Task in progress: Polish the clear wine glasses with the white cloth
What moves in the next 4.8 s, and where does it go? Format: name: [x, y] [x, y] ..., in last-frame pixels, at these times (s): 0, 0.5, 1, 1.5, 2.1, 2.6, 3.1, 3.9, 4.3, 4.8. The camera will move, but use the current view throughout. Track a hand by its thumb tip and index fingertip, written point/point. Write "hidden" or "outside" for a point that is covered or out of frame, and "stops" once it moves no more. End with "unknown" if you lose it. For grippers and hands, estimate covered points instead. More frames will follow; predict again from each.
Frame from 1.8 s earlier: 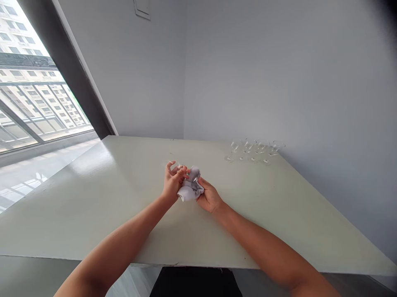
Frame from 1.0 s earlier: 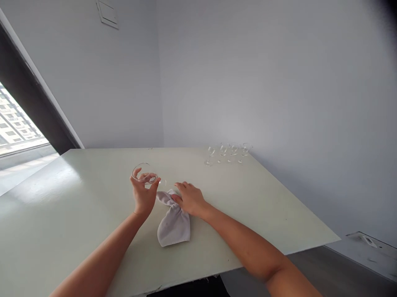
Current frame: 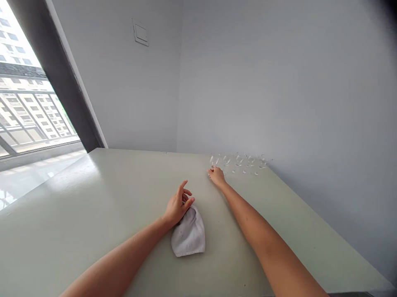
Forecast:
white cloth: [189, 233] [189, 233] [189, 233] [186, 223] [183, 201] [170, 170] [93, 179] [112, 212] [194, 229] [214, 239]
left hand: [192, 198]/[187, 182] [192, 199]/[188, 183] [187, 211]/[189, 204] [179, 186]/[180, 181] [198, 223]/[192, 201] [181, 179]/[178, 170] [114, 178]/[106, 173] [130, 223]/[128, 205] [212, 258]/[206, 225] [180, 212]/[180, 208]
right hand: [209, 172]/[210, 175] [210, 169]/[210, 170] [201, 201]/[205, 211] [202, 224]/[202, 222] [215, 216]/[213, 219] [216, 215]/[215, 221] [216, 215]/[215, 220] [216, 219]/[214, 223] [207, 224]/[201, 219] [206, 248]/[198, 220]

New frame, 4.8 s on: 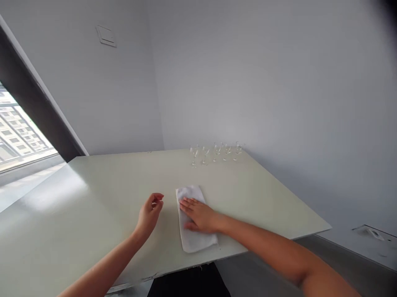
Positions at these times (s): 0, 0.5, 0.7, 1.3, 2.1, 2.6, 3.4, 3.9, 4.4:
white cloth: [195, 219] [244, 181] [270, 193] [249, 223] [206, 198] [202, 194] [209, 205] stops
clear wine glass: [194, 154] [194, 154] [194, 154] [194, 154] [194, 154] [194, 154] [176, 154] [101, 166] [99, 167]
left hand: [161, 201]/[162, 198] [157, 194]/[156, 191] [156, 194]/[155, 190] [158, 194]/[158, 191] [160, 195]/[160, 192] [177, 182]/[177, 178] [182, 159]/[181, 157] [111, 171]/[110, 170] [104, 176]/[98, 173]
right hand: [186, 227]/[179, 206] [237, 179]/[238, 172] [262, 186]/[265, 180] [245, 217]/[235, 204] [191, 200]/[191, 188] [189, 194]/[186, 194] [191, 195]/[195, 206] stops

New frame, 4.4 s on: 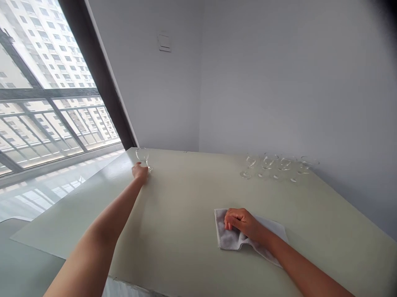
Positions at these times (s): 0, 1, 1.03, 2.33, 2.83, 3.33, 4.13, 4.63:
clear wine glass: [249, 165] [233, 166] [228, 166] [134, 165] stops
clear wine glass: [266, 166] [266, 166] [266, 166] [266, 166] [260, 165] [183, 185] [125, 174] [125, 175]
left hand: [146, 168]/[142, 164] [235, 170]/[234, 168] [230, 171]/[228, 168] [143, 172]/[142, 170] [159, 180]/[157, 176] [190, 192]/[192, 193] [134, 179]/[134, 181] [130, 190]/[122, 188]
right hand: [227, 217]/[231, 231] [227, 216]/[231, 229] [227, 216]/[230, 229] [250, 176]/[250, 175] [248, 168]/[247, 167] [195, 204]/[189, 186] [267, 189]/[267, 186] [272, 167]/[274, 166]

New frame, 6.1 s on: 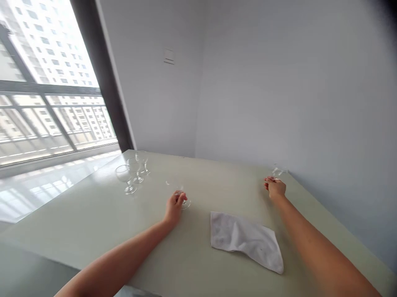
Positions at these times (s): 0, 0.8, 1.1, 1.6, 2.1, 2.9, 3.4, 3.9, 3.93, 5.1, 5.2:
white cloth: [246, 238] [246, 238] [246, 238] [246, 238] [246, 238] [246, 238] [216, 242] [185, 192] [190, 189] [246, 196] [227, 199]
clear wine glass: [176, 191] [112, 187] stops
clear wine glass: [277, 175] [262, 184] [253, 185] [201, 201] [120, 210] [102, 204] stops
left hand: [184, 193]/[186, 201] [122, 192]/[126, 198] [123, 193]/[126, 197] [157, 225]/[157, 215] [133, 216]/[132, 215] [109, 214]/[106, 209] [120, 198]/[113, 193] [159, 193]/[157, 188] [158, 193]/[156, 188] [169, 197]/[169, 192] [169, 197]/[169, 192]
right hand: [264, 178]/[268, 178] [246, 191]/[246, 188] [237, 194]/[235, 191] [194, 219]/[191, 207] [203, 225]/[196, 209] [261, 240]/[251, 226] [234, 260]/[217, 249] [186, 209]/[182, 197] [188, 203]/[185, 192] [237, 203]/[239, 193] [219, 214]/[221, 199]

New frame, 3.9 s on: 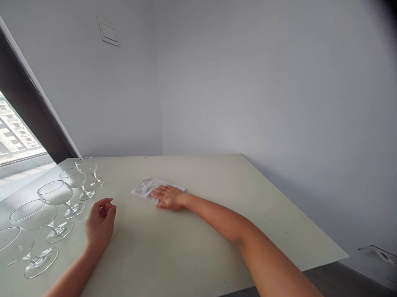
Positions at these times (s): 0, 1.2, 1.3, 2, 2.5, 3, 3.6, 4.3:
white cloth: [156, 191] [211, 183] [195, 191] [252, 197] [294, 238] [210, 246] [199, 194] [168, 171]
left hand: [115, 207]/[112, 201] [131, 207]/[131, 201] [131, 207]/[131, 201] [131, 208]/[131, 202] [132, 209]/[134, 203] [131, 212]/[135, 205] stops
right hand: [156, 207]/[152, 195] [204, 193]/[206, 182] [189, 208]/[190, 193] [248, 208]/[246, 197] [278, 244]/[280, 226] [204, 286]/[198, 250] [192, 204]/[189, 193] [156, 177]/[160, 170]

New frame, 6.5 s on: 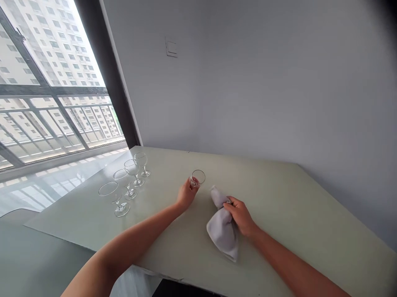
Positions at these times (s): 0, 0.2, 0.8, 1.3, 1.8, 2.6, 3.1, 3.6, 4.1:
white cloth: [222, 224] [227, 203] [216, 203] [214, 206] [220, 204] [221, 210] [222, 209] [220, 212] [221, 208]
clear wine glass: [197, 179] [206, 183] [210, 192] [212, 200] [216, 202] [219, 204] [218, 205] [217, 207] [217, 202]
left hand: [197, 185]/[197, 183] [199, 190]/[199, 189] [201, 192]/[203, 184] [201, 194]/[208, 187] [210, 205]/[214, 193] [209, 205]/[214, 198] [209, 206]/[210, 206] [209, 211]/[208, 214] [210, 206]/[209, 202]
right hand: [224, 205]/[222, 206] [235, 195]/[234, 193] [217, 201]/[213, 191] [218, 208]/[209, 199] [219, 212]/[217, 212] [223, 204]/[223, 207] [221, 212]/[219, 211] [221, 219]/[218, 217] [222, 219]/[218, 212]

